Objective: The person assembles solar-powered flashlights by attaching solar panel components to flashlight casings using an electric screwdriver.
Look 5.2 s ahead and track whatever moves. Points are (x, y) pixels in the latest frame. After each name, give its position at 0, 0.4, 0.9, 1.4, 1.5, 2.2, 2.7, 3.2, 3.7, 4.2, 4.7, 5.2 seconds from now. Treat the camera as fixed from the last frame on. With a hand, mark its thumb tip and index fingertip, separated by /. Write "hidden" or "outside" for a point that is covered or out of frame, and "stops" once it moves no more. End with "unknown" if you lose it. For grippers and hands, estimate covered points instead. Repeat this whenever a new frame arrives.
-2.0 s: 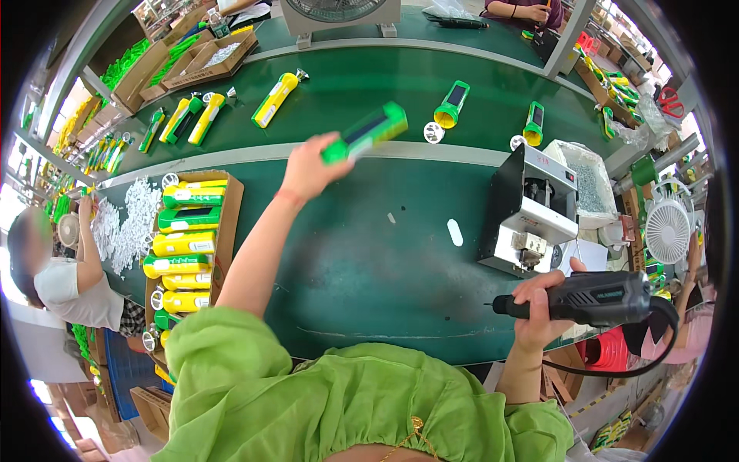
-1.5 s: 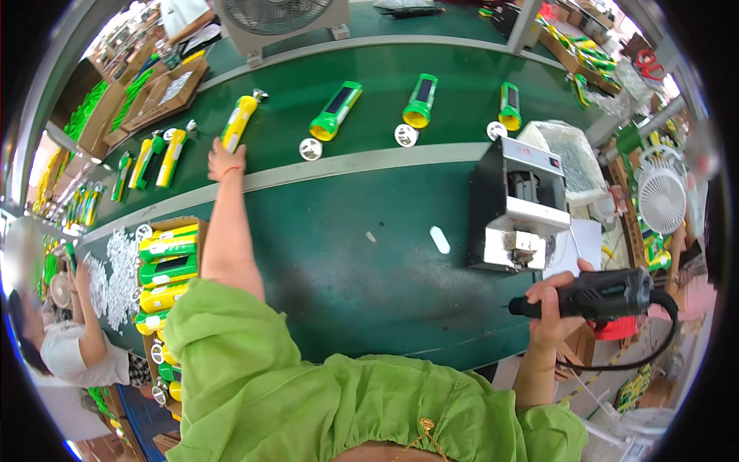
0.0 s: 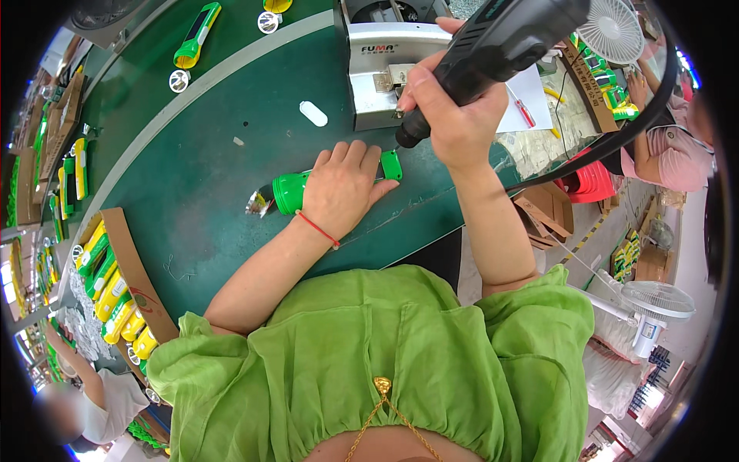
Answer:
black electric screwdriver: (491, 52) (495, 56) (467, 74) (572, 91) (566, 60) (532, 102) (504, 103) (492, 113) (560, 60) (503, 32) (477, 49) (524, 70)
green and yellow solar flashlight: (335, 180) (335, 179) (332, 175) (337, 164) (338, 157) (343, 160) (343, 162) (341, 159) (385, 149) (400, 148) (393, 148) (393, 146)
left hand: (392, 186)/(377, 152) (393, 186)/(378, 152) (393, 186)/(376, 154) (357, 191)/(345, 151) (357, 185)/(344, 145) (325, 189)/(326, 151) (321, 196)/(321, 152) (306, 210)/(300, 160) (346, 195)/(341, 151) (372, 187)/(366, 144) (375, 189)/(367, 145) (382, 164)/(374, 155)
right hand: (418, 73)/(441, 25) (409, 80)/(438, 32) (395, 100)/(428, 62) (464, 69)/(514, 21) (477, 42)/outside (446, 99)/(482, 50) (419, 111)/(451, 76) (411, 121)/(440, 82) (471, 46)/(513, 5) (423, 52)/(441, 4) (396, 75)/(422, 25) (434, 74)/(469, 18)

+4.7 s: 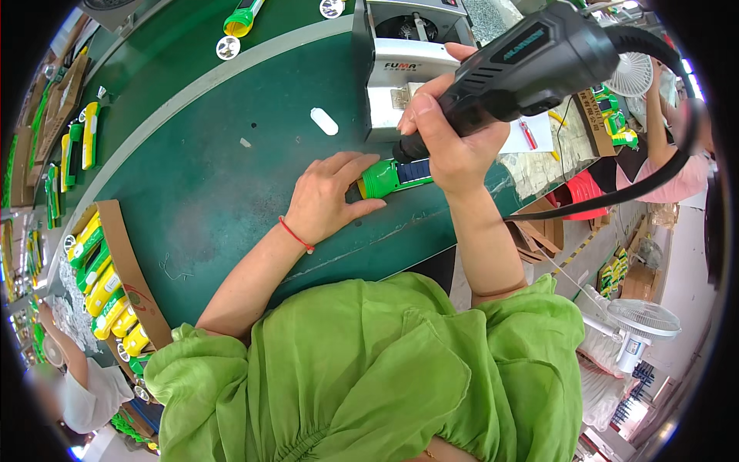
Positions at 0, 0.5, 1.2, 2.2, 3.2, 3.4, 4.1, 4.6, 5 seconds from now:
black electric screwdriver: (508, 81) (557, 117) (531, 99) (481, 94) (521, 55) (527, 117) (478, 156) (527, 166) (487, 135)
green and yellow solar flashlight: (408, 173) (411, 171) (406, 170) (399, 168) (398, 157) (394, 158) (381, 159) (325, 191) (208, 19)
left hand: (380, 204)/(376, 159) (389, 181)/(383, 171) (382, 191)/(373, 156) (381, 191)/(370, 160) (362, 187)/(355, 152) unknown
right hand: (421, 97)/(453, 46) (468, 109)/(507, 48) (443, 101)/(482, 50) (387, 113)/(418, 72) (453, 59)/(461, 42) (444, 110)/(480, 58) (395, 148)/(426, 116) (452, 161)/(495, 96) (426, 138)/(469, 85)

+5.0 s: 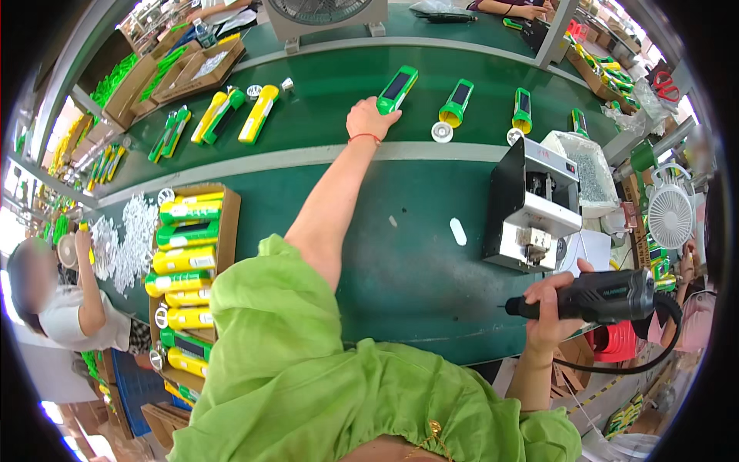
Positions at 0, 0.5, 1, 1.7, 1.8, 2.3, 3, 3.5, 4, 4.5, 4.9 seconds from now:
black electric screwdriver: (587, 298) (596, 290) (637, 264) (602, 243) (600, 248) (609, 261) (601, 255) (586, 275) (579, 270) (577, 266) (633, 259)
green and yellow solar flashlight: (397, 89) (414, 105) stops
green and yellow solar flashlight: (259, 113) (269, 108) (419, 247) (460, 289) (461, 289) (467, 291) (464, 290) (465, 288) (462, 288) (462, 290) (468, 283)
left hand: (401, 118)/(382, 109) (268, 131)/(249, 122) (411, 251)/(430, 221) (478, 311)/(482, 279) (480, 312)/(482, 279) (492, 297)/(496, 281) (489, 307)/(490, 281) (492, 307)/(490, 284) (490, 311)/(492, 285) (489, 310)/(492, 286) (491, 301)/(496, 270)
right hand: (552, 289)/(588, 258) (562, 276)/(595, 253) (600, 246)/(627, 220) (567, 236)/(586, 206) (560, 242)/(581, 212) (570, 259)/(592, 221) (553, 252)/(578, 221) (530, 263)/(559, 246) (520, 263)/(549, 247) (516, 266)/(546, 239) (596, 244)/(633, 218)

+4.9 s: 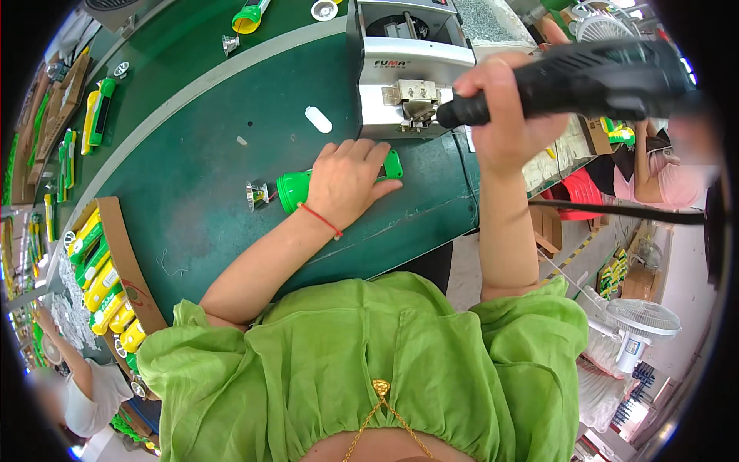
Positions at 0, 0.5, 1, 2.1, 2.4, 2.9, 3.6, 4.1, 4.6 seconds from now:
black electric screwdriver: (566, 84) (522, 74) (538, 165) (514, 137) (538, 72) (502, 70) (469, 77) (541, 71) (529, 142)
green and yellow solar flashlight: (339, 179) (343, 181) (344, 179) (349, 183) (386, 170) (397, 168) (397, 167) (392, 163) (385, 160)
left hand: (393, 189)/(384, 151) (302, 217)/(303, 173) (300, 214)/(305, 172) (304, 216)/(306, 171) (343, 207)/(346, 160) (368, 199)/(366, 160) (368, 198)/(366, 158) (353, 191)/(350, 153) (357, 185)/(355, 148)
right hand: (492, 71)/(546, 32) (452, 82)/(481, 31) (453, 142)/(506, 97) (445, 135)/(489, 86) (460, 66)/(512, 17) (420, 85)/(452, 32) (384, 105)/(416, 69) (459, 63)/(499, 17) (425, 131)/(478, 67)

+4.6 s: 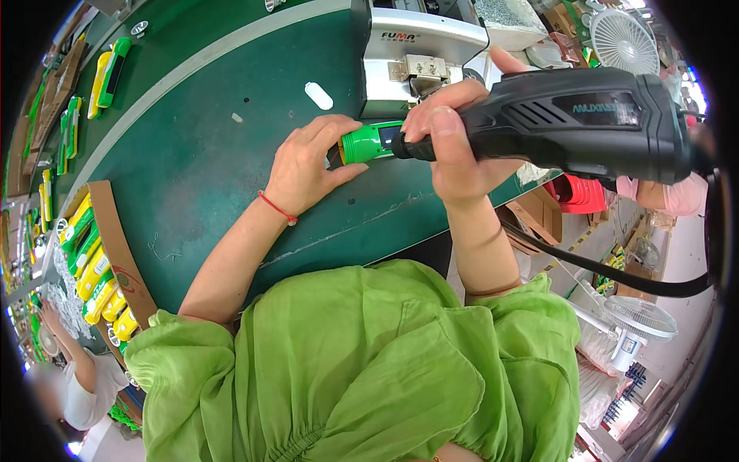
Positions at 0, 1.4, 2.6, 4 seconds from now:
black electric screwdriver: (548, 125) (458, 154) (538, 133) (552, 41)
green and yellow solar flashlight: (390, 141) (377, 162) (203, 25) outside
green and yellow solar flashlight: (113, 72) (113, 72) (113, 72) (305, 172)
left hand: (359, 167)/(359, 128) (356, 188)/(359, 148) (200, 67)/(195, 55) (353, 176)/(351, 141)
right hand: (440, 107)/(496, 45) (379, 149)/(426, 102) (465, 116)/(519, 76) (456, 31)/outside

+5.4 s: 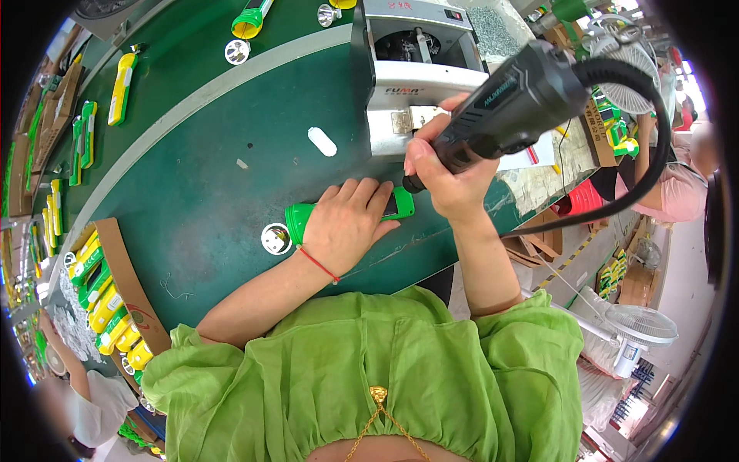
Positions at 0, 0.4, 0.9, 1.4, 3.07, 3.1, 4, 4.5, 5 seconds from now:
black electric screwdriver: (499, 113) (500, 134) (576, 168) (536, 83) (576, 125) (570, 122) (487, 122) (484, 141) (585, 119)
green and yellow solar flashlight: (349, 213) (349, 213) (350, 211) (348, 212) (370, 209) (372, 209) (383, 202) (387, 199) (392, 191)
left hand: (393, 227)/(390, 188) (393, 226)/(388, 189) (391, 222)/(388, 184) (391, 220)/(387, 183) (383, 235)/(375, 188) (363, 233)/(353, 187) (361, 229)/(349, 191) (362, 228)/(352, 187) (354, 218)/(350, 182)
right hand: (416, 146)/(447, 103) (410, 157)/(445, 104) (488, 147)/(543, 96) (462, 101)/(480, 56) (492, 109)/(546, 56) (484, 107)/(539, 53) (376, 154)/(413, 99) (375, 162)/(416, 108) (491, 100)/(549, 42)

